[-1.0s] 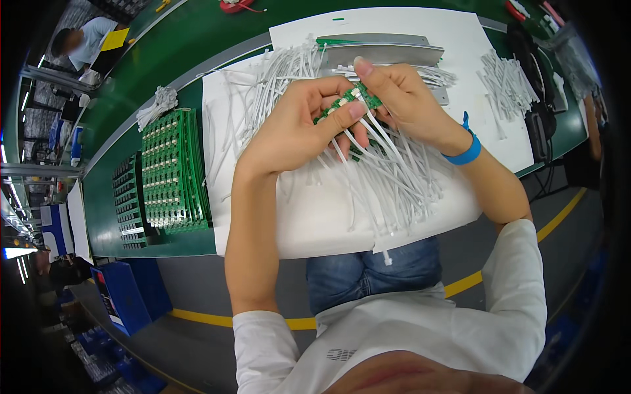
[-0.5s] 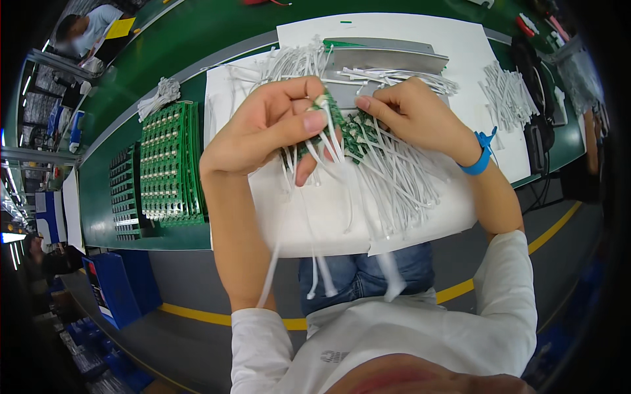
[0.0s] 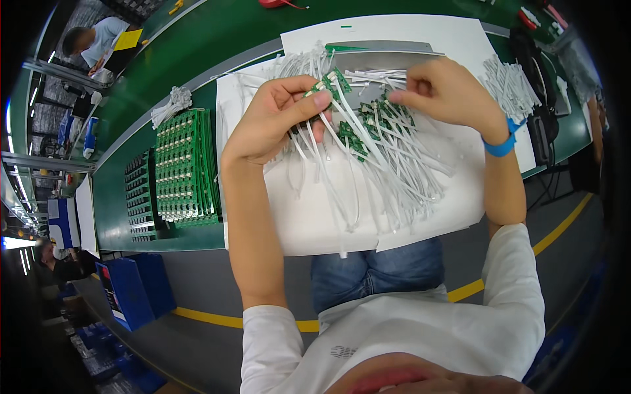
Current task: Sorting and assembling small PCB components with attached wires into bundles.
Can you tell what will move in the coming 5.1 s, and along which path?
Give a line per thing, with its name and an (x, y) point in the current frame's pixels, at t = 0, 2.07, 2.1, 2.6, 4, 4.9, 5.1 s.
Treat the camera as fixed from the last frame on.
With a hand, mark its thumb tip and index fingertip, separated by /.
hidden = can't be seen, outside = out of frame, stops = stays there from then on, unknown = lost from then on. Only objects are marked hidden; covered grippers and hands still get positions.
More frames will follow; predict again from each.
green PCB strip with white wires: (329, 89) (380, 73) (379, 74) (390, 85) (381, 92) stops
left hand: (331, 99)/(337, 104) (377, 95)/(382, 94) (379, 95)/(383, 94) (389, 110)/(394, 120) (370, 125)/(377, 129) (381, 114)/(381, 117) (381, 112)/(382, 114)
right hand: (399, 96)/(425, 99) (405, 75)/(411, 89) (404, 72)/(412, 88) (414, 65)/(411, 73) (399, 92)/(402, 85) (394, 87)/(405, 98) (388, 84)/(401, 96)

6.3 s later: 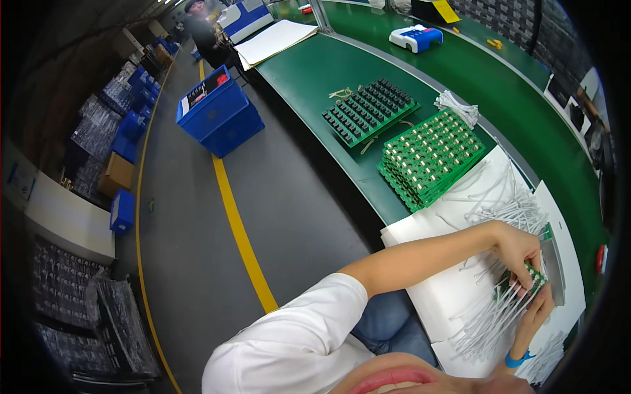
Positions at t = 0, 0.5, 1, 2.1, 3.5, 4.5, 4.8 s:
green PCB strip with white wires: (534, 276) (531, 274) (532, 276) (533, 265) (539, 241) (528, 281) (533, 282)
left hand: (527, 287)/(526, 291) (525, 289)/(521, 290) (527, 290)/(521, 289) (530, 275)/(531, 271) (535, 259)/(534, 252) (520, 292)/(518, 292) (523, 293)/(521, 294)
right hand: (542, 290)/(534, 292) (539, 282)/(530, 297) (540, 280)/(531, 294) (538, 283)/(531, 294) (520, 283)/(524, 297) (535, 287)/(528, 297) (539, 291)/(536, 285)

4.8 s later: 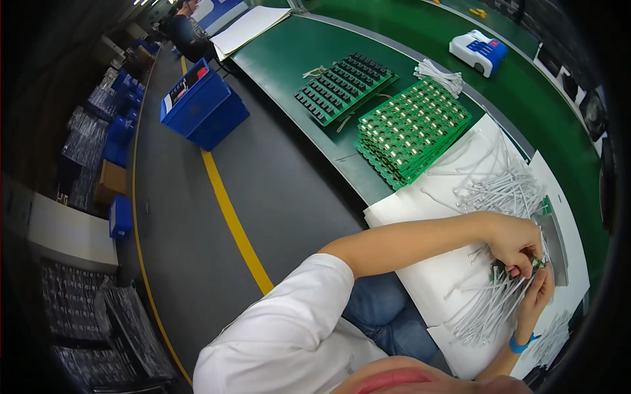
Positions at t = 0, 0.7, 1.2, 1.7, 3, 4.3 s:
bundle of small green PCBs with white wires: (492, 298) (492, 298) (492, 298) (492, 298) (492, 298) (505, 280)
left hand: (524, 276)/(522, 277) (530, 284)/(526, 284) (528, 279)/(530, 271) (527, 278)/(528, 272) (539, 218)/(540, 213) (466, 279)/(477, 264)
right hand: (541, 273)/(538, 265) (555, 276)/(556, 263) (556, 272)/(556, 260) (551, 271)/(548, 263) (537, 293)/(530, 311) (484, 262)/(513, 294)

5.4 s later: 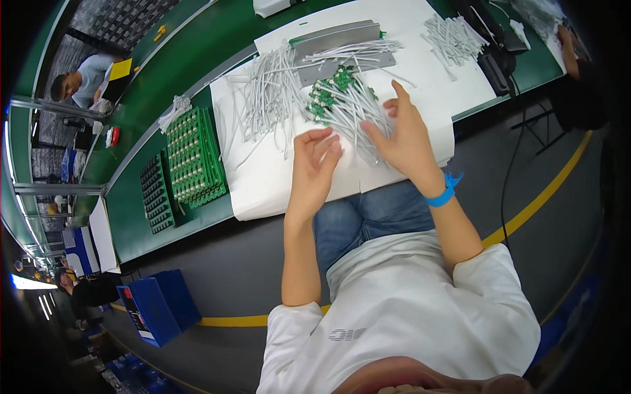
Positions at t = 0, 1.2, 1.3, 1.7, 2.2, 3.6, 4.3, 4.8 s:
bundle of small green PCBs with white wires: (347, 106) (349, 94) (349, 96) (349, 100) (347, 105) outside outside outside
left hand: (334, 144)/(328, 133) (321, 128)/(345, 121) (322, 125)/(344, 120) (331, 178)/(330, 156) (336, 192)/(342, 166) (364, 151)/(359, 123) (337, 182)/(325, 163) (341, 172)/(325, 156)
right hand: (371, 127)/(393, 86) (358, 111)/(376, 94) (352, 121)/(376, 93) (352, 130)/(373, 107) (361, 123)/(370, 116) outside/(443, 8) outside outside

